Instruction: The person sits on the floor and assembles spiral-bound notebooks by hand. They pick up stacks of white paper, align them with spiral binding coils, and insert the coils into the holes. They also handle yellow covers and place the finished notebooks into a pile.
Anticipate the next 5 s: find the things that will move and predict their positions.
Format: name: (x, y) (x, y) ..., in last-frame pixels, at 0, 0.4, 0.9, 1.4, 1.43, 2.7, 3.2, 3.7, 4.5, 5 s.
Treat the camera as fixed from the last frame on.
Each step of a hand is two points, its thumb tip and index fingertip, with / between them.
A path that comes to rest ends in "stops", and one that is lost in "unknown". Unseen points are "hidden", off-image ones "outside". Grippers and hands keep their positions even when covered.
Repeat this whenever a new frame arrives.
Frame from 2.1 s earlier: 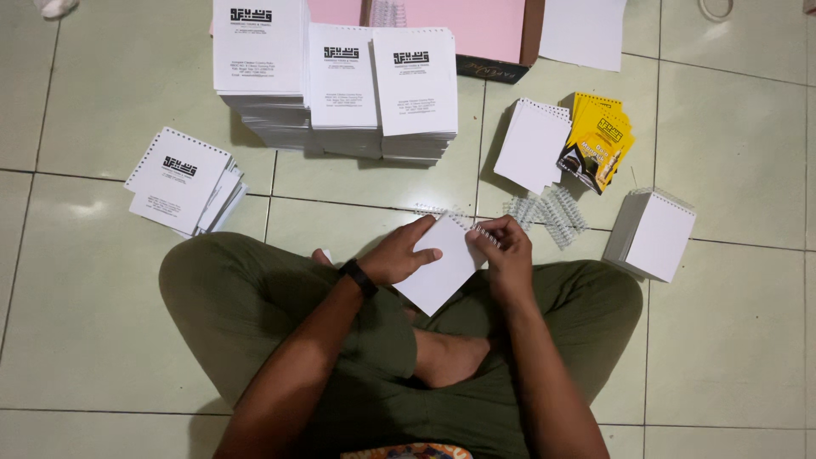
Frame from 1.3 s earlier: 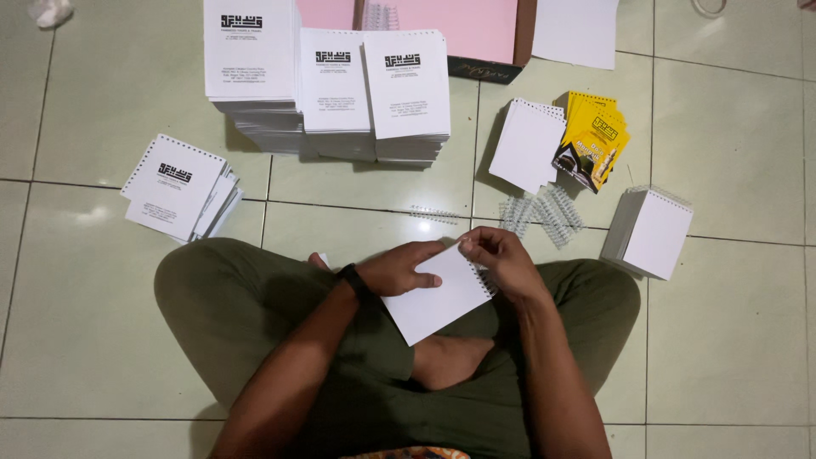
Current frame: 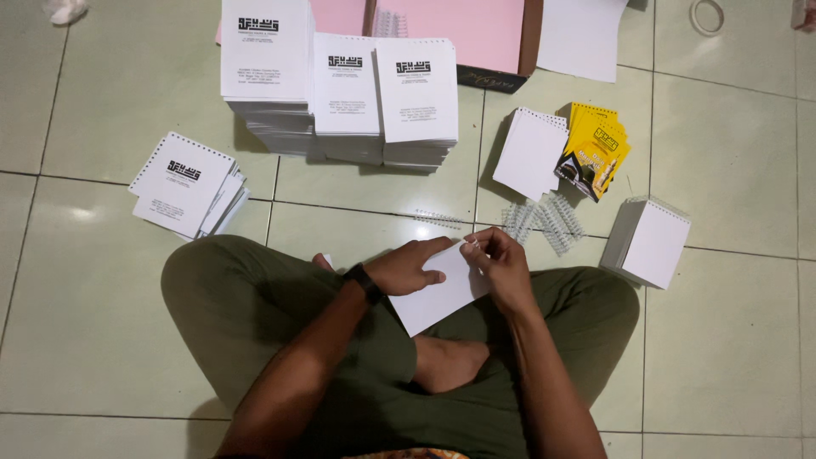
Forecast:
white spiral notebook: (440, 288) (437, 287) (435, 283) (435, 277) (435, 277) (433, 273) (445, 271) (467, 257) (455, 251) (459, 246)
wire binding coil: (478, 261) (476, 262) (470, 253) (465, 240) (465, 240) (463, 236) (474, 244) (480, 279) (489, 301) (481, 291)
left hand: (446, 275)/(456, 241) (444, 271)/(450, 238) (441, 272)/(447, 242) (445, 267)/(450, 236) (442, 266)/(447, 235) (431, 257)/(440, 233) (440, 266)/(446, 234) (443, 254)/(474, 255) (457, 280)/(474, 276) (456, 260)/(473, 259)
right hand: (461, 246)/(466, 242) (464, 242)/(466, 252) (463, 242)/(469, 249) (465, 247)/(470, 251) (464, 246)/(469, 249) (477, 246)/(478, 254) (476, 254)/(489, 247) (487, 264)/(486, 259) (502, 281)/(499, 287) (486, 275)/(478, 272)

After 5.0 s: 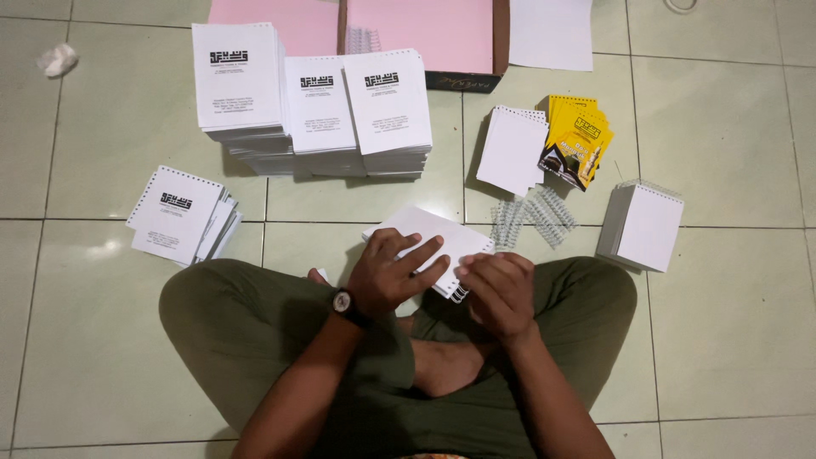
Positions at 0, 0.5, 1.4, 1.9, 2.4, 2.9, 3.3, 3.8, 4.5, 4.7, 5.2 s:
white spiral notebook: (435, 249) (446, 253) (444, 252) (445, 258) (432, 255) (427, 256) (447, 255) (434, 265) (428, 269) (428, 272) (434, 271)
wire binding coil: (462, 291) (457, 277) (463, 257) (463, 263) (471, 285) (470, 290) (465, 266) (460, 252) (451, 249) (452, 245) (463, 255)
left hand: (433, 263)/(450, 260) (428, 253)/(448, 249) (418, 255)/(441, 243) (422, 255)/(447, 247) (428, 267)/(449, 267) (431, 278)/(445, 275) (426, 252)/(444, 249) (419, 262)/(433, 248) (419, 266)/(427, 242) (420, 265)/(426, 239) (425, 268)/(435, 248)
right hand: (465, 275)/(457, 272) (454, 273)/(450, 262) (466, 260)/(485, 252) (462, 265)/(471, 240) (474, 284)/(497, 262) (473, 285)/(499, 260) (474, 259)/(480, 253) (446, 267)/(452, 236) (450, 262)/(456, 245) (449, 265)/(464, 254) (446, 254)/(455, 248)

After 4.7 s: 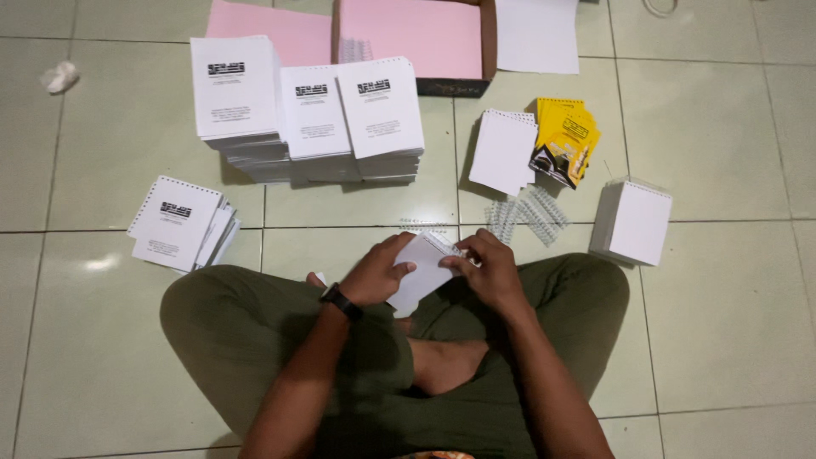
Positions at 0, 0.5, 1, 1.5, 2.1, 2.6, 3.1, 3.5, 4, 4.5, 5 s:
white spiral notebook: (422, 270) (428, 270) (444, 242) (673, 218) (630, 187) (641, 220) stops
wire binding coil: (445, 244) (455, 252) (454, 208) (700, 174) hidden hidden hidden (653, 181) stops
stack of printed white pages: (175, 218) (175, 218) (175, 218) (175, 218) (175, 218) (173, 220) (171, 222) (194, 215) (396, 231) (392, 233) (410, 254)
left hand: (414, 264)/(419, 239) (420, 267)/(429, 247) (434, 234)/(428, 205) (423, 262)/(416, 247) (325, 246)/(327, 239) (155, 245)/(136, 223) (158, 250)/(147, 225) (168, 224)/(151, 212) (383, 237)/(376, 223) (378, 236)/(372, 228) (405, 251)/(396, 238)
right hand: (443, 263)/(457, 252) (440, 253)/(448, 246) (452, 259)/(465, 235) (703, 234)/(714, 224) (599, 211)/(611, 204) (224, 206)/(227, 190) (195, 205)/(199, 192) (216, 217)/(214, 187) (403, 246)/(407, 237) (403, 246)/(410, 231) (411, 268)/(425, 261)

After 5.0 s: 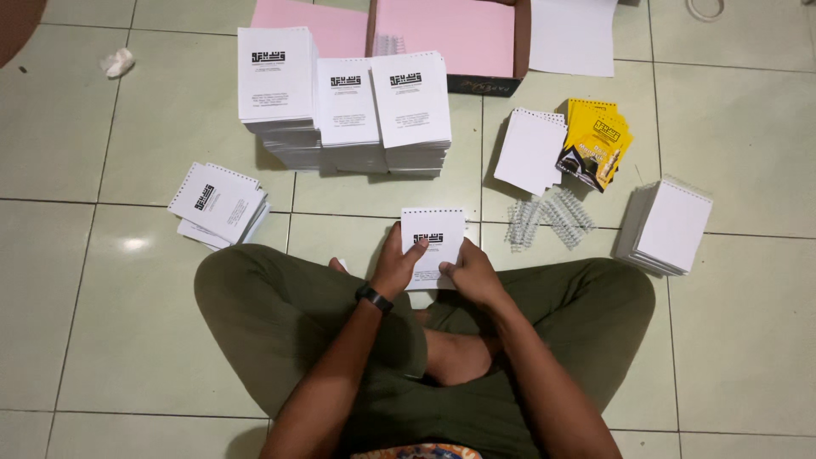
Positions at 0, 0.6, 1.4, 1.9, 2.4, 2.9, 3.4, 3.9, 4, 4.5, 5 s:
stack of printed white pages: (432, 247) (438, 240) (459, 238) (415, 236) (429, 245) (429, 241) (431, 244) (430, 236) (435, 230) (414, 222) (415, 221)
yellow notebook cover: (595, 149) (595, 149) (624, 149) (464, 231) (429, 238) (429, 235) (430, 239) (395, 222) (397, 224) hidden hidden
blank white punched cover: (529, 152) (529, 152) (529, 152) (529, 152) (529, 152) (538, 143) (526, 163) (428, 237) (432, 236) (414, 231) (415, 230)
left hand: (427, 243)/(420, 230) (427, 240)/(420, 232) (442, 243)/(443, 238) (422, 231)/(416, 217) (423, 228)/(418, 218) (421, 227)/(415, 218) (424, 232)/(418, 221) (416, 227)/(411, 214) (417, 227)/(411, 220) (398, 238)/(385, 217) (400, 233)/(393, 215)
right hand: (433, 260)/(447, 255) (478, 249)/(475, 214) (595, 163)/(631, 163) (478, 240)/(477, 233) (452, 244)/(463, 217) (536, 182)/(528, 164) (541, 184)/(536, 173) (435, 255)/(475, 206) (439, 252)/(471, 207) (427, 243)/(431, 231) (425, 241)/(444, 208)

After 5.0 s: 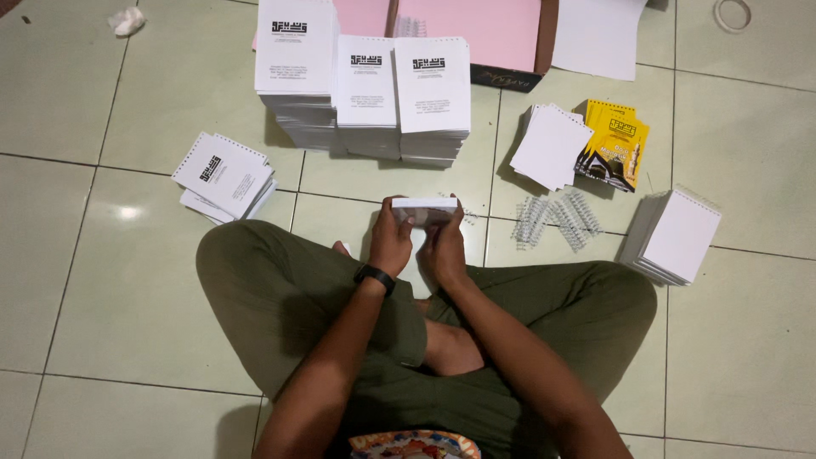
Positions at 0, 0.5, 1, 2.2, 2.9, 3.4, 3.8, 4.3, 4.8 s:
blank white punched cover: (423, 217) (423, 213) (428, 214) (423, 212) (421, 215) (434, 218) (437, 222) stops
left hand: (409, 218)/(403, 200) (410, 219)/(407, 205) (406, 216)/(408, 207) (406, 212)/(391, 192) (400, 220)/(387, 199) (412, 223)/(406, 204) (416, 223)/(413, 212) stops
right hand: (433, 228)/(455, 197) (435, 229)/(428, 194) (446, 224)/(472, 189) (442, 221)/(450, 198) (438, 224)/(445, 209) (444, 226)/(464, 196) (464, 208)/(474, 203) (469, 208)/(472, 214) (468, 209)/(471, 217)

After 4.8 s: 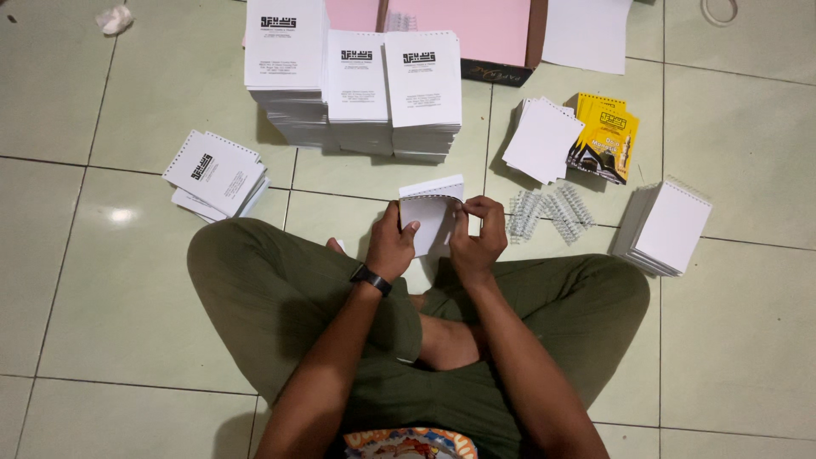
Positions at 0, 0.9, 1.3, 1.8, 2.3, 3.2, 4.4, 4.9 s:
stack of printed white pages: (431, 208) (422, 201) (416, 203) (429, 218) (428, 221) (430, 226) (450, 242) (456, 252)
blank white punched cover: (430, 222) (422, 208) (416, 210) (429, 219) (428, 222) (430, 227) (450, 243) (456, 254)
wire binding coil: (518, 215) (518, 215) (518, 215) (518, 215) (518, 215) (497, 183) (470, 204) (477, 216)
left hand: (413, 222)/(408, 210) (401, 216)/(399, 200) (396, 218)/(390, 194) (416, 223)/(411, 206) (418, 216)/(412, 201) (423, 219)/(416, 203) (445, 235)/(442, 228) (454, 244)/(450, 235)
right hand: (461, 203)/(464, 211) (432, 215)/(440, 202) (425, 221)/(440, 202) (438, 228)/(449, 222) (433, 233)/(444, 224) (493, 189)/(496, 183) (466, 208)/(469, 191) (476, 234)/(478, 195)

